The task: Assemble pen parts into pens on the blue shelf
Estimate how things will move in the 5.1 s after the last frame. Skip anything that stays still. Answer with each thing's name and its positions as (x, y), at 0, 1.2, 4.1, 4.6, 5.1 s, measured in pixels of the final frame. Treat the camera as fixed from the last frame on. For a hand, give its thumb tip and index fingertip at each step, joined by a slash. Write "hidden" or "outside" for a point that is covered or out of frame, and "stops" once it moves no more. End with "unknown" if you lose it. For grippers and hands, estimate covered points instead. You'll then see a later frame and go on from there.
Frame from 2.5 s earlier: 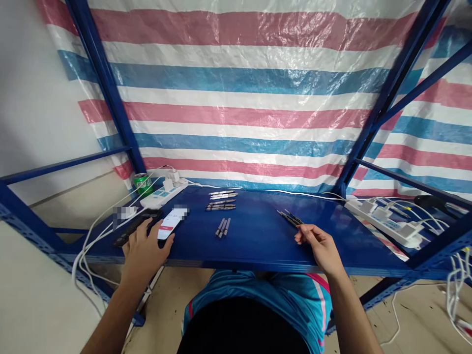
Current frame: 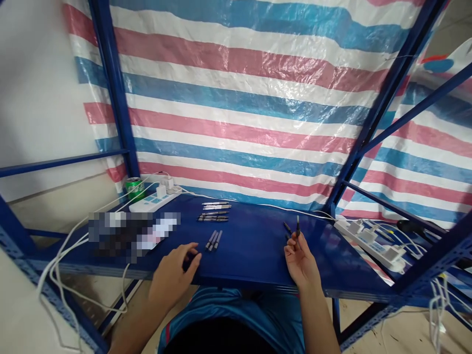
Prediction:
smartphone with lit screen: (157, 233) (157, 233) hidden hidden (140, 234)
black pen grip section with refill: (298, 227) (297, 232) (295, 230) (255, 239) hidden
left hand: (197, 255)/(198, 247) (192, 246)/(194, 237) unknown
right hand: (298, 237)/(299, 235) (300, 239)/(299, 239) (299, 241)/(297, 240) (261, 241)/(261, 242) (231, 243)/(222, 230)

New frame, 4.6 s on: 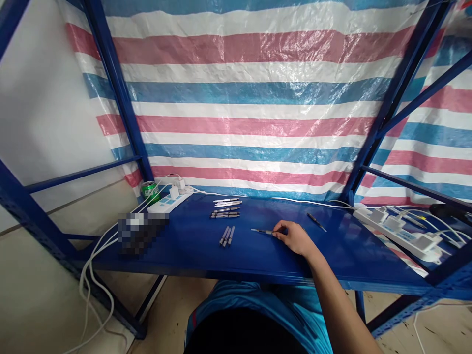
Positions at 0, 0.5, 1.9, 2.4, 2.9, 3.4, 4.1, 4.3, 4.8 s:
smartphone with lit screen: hidden (157, 233) (187, 228) (184, 234) stops
black pen grip section with refill: (268, 232) hidden (269, 236) (270, 231) (268, 235) (266, 237) (266, 240) (262, 238) (254, 235)
translucent gray pen barrel: (231, 235) (231, 235) (231, 235) (235, 236) (240, 238) (245, 239) (245, 240) (245, 240) (237, 233)
right hand: (275, 234)/(274, 234) (244, 237)/(235, 225) (277, 244)/(275, 240) (277, 235)/(274, 233) (276, 238)/(273, 235) (276, 240)/(272, 237) (274, 242)/(271, 239) (268, 242)/(267, 237) (258, 237)/(258, 234)

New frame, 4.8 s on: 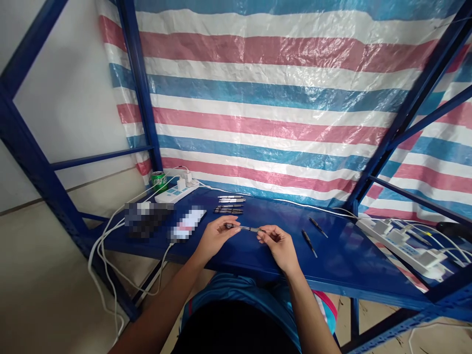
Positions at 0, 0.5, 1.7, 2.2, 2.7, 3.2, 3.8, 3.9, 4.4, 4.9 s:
black pen grip section with refill: (309, 243) (309, 243) (307, 238) (296, 230) (274, 203) (277, 204) (272, 208) (270, 211) (268, 212) (265, 214)
translucent gray pen barrel: hidden hidden (229, 228) (237, 226) (250, 210) (257, 209) (254, 211) (253, 213) stops
left hand: (240, 228)/(239, 223) (244, 234)/(243, 227) (234, 231)/(229, 228) (230, 228)/(237, 229) (245, 217)/(251, 207) (258, 212)/(262, 209) (260, 213)/(263, 209) stops
right hand: (261, 232)/(260, 230) (267, 226)/(261, 237) (308, 240)/(309, 240) (298, 234)/(297, 230) (275, 204)/(280, 202) (273, 204)/(277, 206) (264, 213)/(266, 209) (262, 215)/(264, 212) (259, 214)/(260, 214) (266, 207)/(269, 217)

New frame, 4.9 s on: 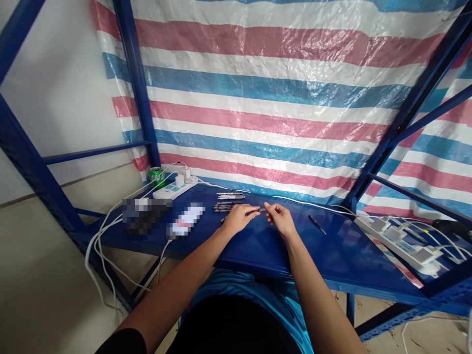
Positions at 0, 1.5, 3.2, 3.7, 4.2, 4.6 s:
black pen grip section with refill: (264, 210) (262, 213) (248, 200) hidden hidden hidden
black pen grip section with refill: (317, 224) (317, 224) (317, 224) (311, 219) (307, 216) (277, 209)
translucent gray pen barrel: (252, 211) (251, 214) (236, 201) hidden hidden hidden
translucent gray pen barrel: (223, 220) (223, 220) hidden hidden (239, 222) (249, 216)
left hand: (260, 214)/(262, 209) (256, 215)/(259, 212) (246, 203)/(248, 200) (235, 205)/(234, 204) (233, 221)/(239, 220) (251, 221)/(255, 219)
right hand: (265, 204)/(268, 214) (263, 205)/(264, 217) (278, 201)/(275, 210) unknown

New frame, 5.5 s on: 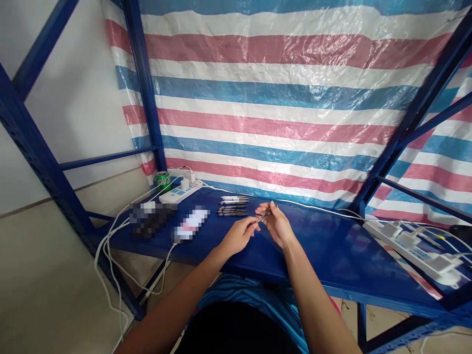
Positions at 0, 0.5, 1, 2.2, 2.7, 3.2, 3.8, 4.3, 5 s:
black pen grip section with refill: (265, 213) (262, 216) (260, 218) (260, 221) (260, 222) (259, 221) (271, 205) (260, 219) hidden
translucent gray pen barrel: (255, 222) (250, 221) (248, 222) (248, 223) (248, 223) (247, 222) (266, 188) (249, 220) hidden
left hand: (258, 225)/(262, 224) (257, 222)/(260, 219) (255, 223)/(258, 221) (255, 223)/(258, 220) (255, 224)/(257, 222) (254, 223)/(256, 221) (253, 227)/(253, 219) (252, 223)/(255, 219) (231, 205)/(233, 203)
right hand: (271, 203)/(262, 207) (261, 213)/(260, 205) (260, 213)/(260, 216) (259, 214)/(263, 224) (259, 214)/(263, 225) (259, 214)/(260, 220) (272, 209)/(275, 208) (258, 218)/(259, 218) (257, 218)/(258, 220)

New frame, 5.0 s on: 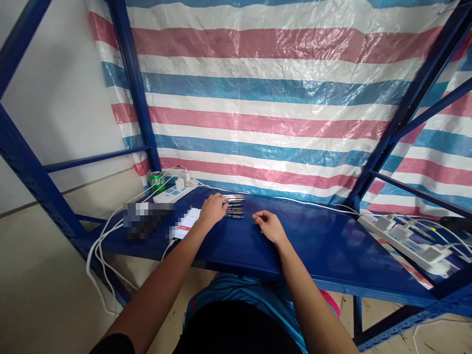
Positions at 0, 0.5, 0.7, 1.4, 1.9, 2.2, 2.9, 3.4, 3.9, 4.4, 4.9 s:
white pen barrel: (228, 196) (230, 196) (231, 196) (247, 196) (254, 215) (255, 219) (253, 219) (250, 219) (241, 212) (235, 219) (236, 225)
gray pen grip section with refill: (238, 196) (240, 196) (240, 196) (259, 195) (266, 214) (265, 219) (264, 220) (264, 220) (281, 211) (289, 210) (292, 214)
right hand: (253, 216)/(254, 218) (253, 216)/(254, 219) (253, 216)/(253, 219) (258, 209)/(261, 206) (263, 211)/(264, 214) (266, 217)/(265, 218) (263, 221)/(263, 217) (266, 225)/(260, 222) (280, 208)/(285, 198) (287, 206)/(288, 207) (291, 217)/(293, 214)

